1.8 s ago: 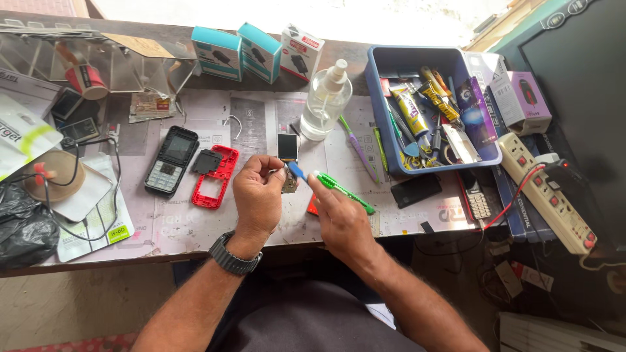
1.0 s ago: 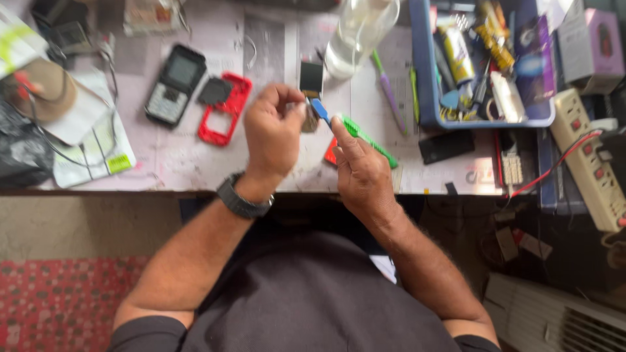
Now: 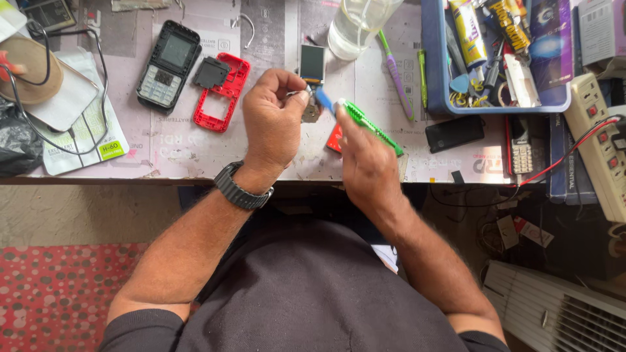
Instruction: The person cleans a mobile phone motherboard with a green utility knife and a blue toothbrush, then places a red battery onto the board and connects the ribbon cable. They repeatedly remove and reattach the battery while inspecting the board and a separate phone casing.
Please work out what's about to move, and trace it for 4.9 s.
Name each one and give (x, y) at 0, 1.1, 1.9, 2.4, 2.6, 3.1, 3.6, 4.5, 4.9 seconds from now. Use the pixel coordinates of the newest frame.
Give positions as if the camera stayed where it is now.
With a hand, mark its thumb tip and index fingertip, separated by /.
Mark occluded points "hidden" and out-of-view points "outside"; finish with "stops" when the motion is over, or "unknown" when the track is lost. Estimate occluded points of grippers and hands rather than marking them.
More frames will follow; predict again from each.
blue toothbrush: (333, 112) (337, 122) (336, 113) (342, 118) (339, 117) (338, 118) (339, 119) (360, 114) (384, 94)
left hand: (306, 89)/(305, 85) (310, 93)/(307, 87) (310, 95)/(309, 91) (311, 96)/(310, 92) (307, 98)/(306, 94) (308, 98)/(307, 95) (311, 101)/(311, 97) (298, 97)/(296, 91) (295, 96)/(294, 90)
right hand: (343, 139)/(340, 105) (346, 147)/(344, 113) (345, 142)/(343, 107) (348, 148)/(349, 112) (348, 147)/(347, 111) (346, 147)/(345, 114) (345, 146)/(345, 111) (367, 146)/(368, 114) (371, 115)/(387, 85)

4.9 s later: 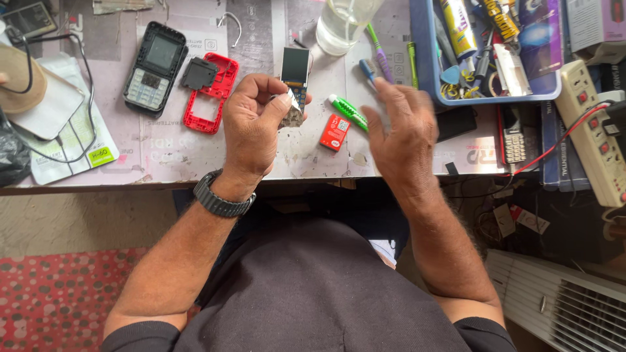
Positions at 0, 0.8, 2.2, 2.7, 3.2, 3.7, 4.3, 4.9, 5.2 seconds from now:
phone motherboard with screen: (294, 87) (301, 84) (311, 86) (301, 93) (299, 90) (301, 96) (309, 94) (297, 86) (294, 86)
blue toothbrush: (377, 88) (396, 103) stops
left hand: (287, 93)/(286, 87) (293, 100)/(281, 73) (302, 97)/(290, 70) (292, 95)/(291, 87) (285, 92)/(285, 82) (296, 97)/(286, 72) (302, 98)/(290, 74) (302, 95)/(292, 86) (295, 90)/(296, 85)
right hand: (365, 109)/(379, 79) (308, 102)/(316, 79) (320, 94)/(322, 96) (319, 103)/(311, 95) (326, 101)/(329, 97) (311, 105)/(319, 90) (318, 97)/(322, 95) (324, 112)/(323, 98) (326, 151)/(341, 116)

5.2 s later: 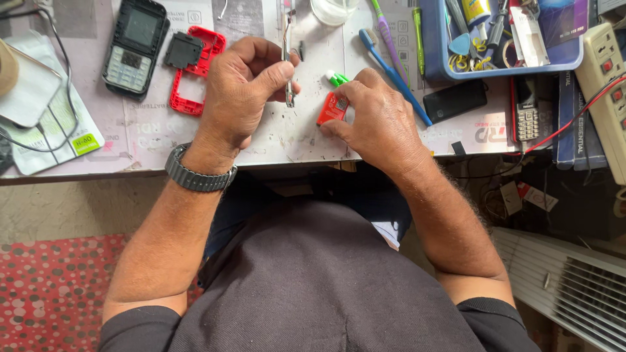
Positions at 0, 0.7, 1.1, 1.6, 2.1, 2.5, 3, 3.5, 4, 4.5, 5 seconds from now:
phone motherboard with screen: (288, 61) (289, 48) (292, 51) (290, 48) (291, 48) (282, 51) (286, 55) (281, 51) (282, 51) (282, 49) (283, 44)
red phone battery: (332, 110) (340, 99) (319, 41) (319, 20) (306, 10) (278, 14) (279, 15) (270, 8) (272, 8) outside outside
left hand: (289, 65)/(290, 59) (279, 44)/(290, 38) (282, 43)/(296, 40) (279, 42)/(293, 39) (279, 39)/(296, 39) (273, 36)/(292, 32) (276, 37)/(291, 38) (272, 33)/(290, 34) (271, 34)/(288, 36) (270, 30)/(287, 38) (270, 31)/(285, 32)
right hand: (324, 132)/(340, 93) (335, 115)/(343, 87) (338, 48)/(336, 33) (340, 56)/(337, 34) (333, 35)/(339, 19) (303, 49)/(304, 25) (295, 82)/(298, 39) (291, 87)/(297, 40) (292, 86)/(297, 43) (295, 81)/(294, 38) (297, 76)/(296, 33)

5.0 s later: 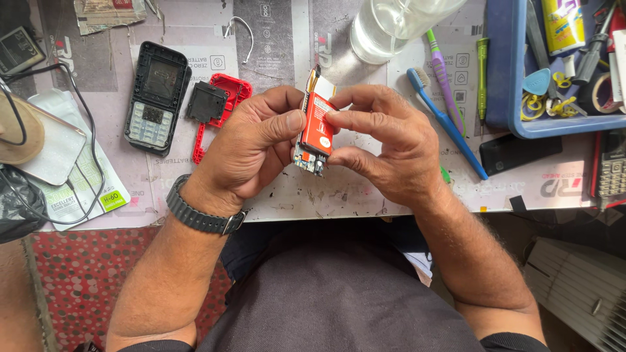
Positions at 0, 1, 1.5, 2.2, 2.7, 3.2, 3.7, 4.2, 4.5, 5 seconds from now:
phone motherboard with screen: (313, 127) (297, 150) (291, 162) (301, 158) (299, 156) (302, 154) (306, 153) (319, 144) (326, 135) (327, 132)
red phone battery: (319, 124) (304, 145) (297, 155) (307, 157) (304, 157) (306, 156) (312, 156) (326, 150) (334, 144) (337, 136)
left hand: (297, 113)/(316, 107) (279, 139)/(295, 135) (270, 149)/(288, 141) (282, 151)/(297, 142) (282, 152)/(295, 139) (284, 149)/(295, 139) (293, 155)/(299, 142) (309, 153)/(311, 148) (309, 137)/(320, 139) (312, 143)/(319, 136)
right hand: (328, 166)/(329, 117) (320, 180)/(318, 139) (316, 190)/(309, 150) (323, 190)/(321, 151) (322, 190)/(320, 152) (323, 189)/(319, 150) (322, 195)/(330, 129) (320, 179)/(356, 118) (326, 172)/(363, 117) (328, 170)/(373, 115)

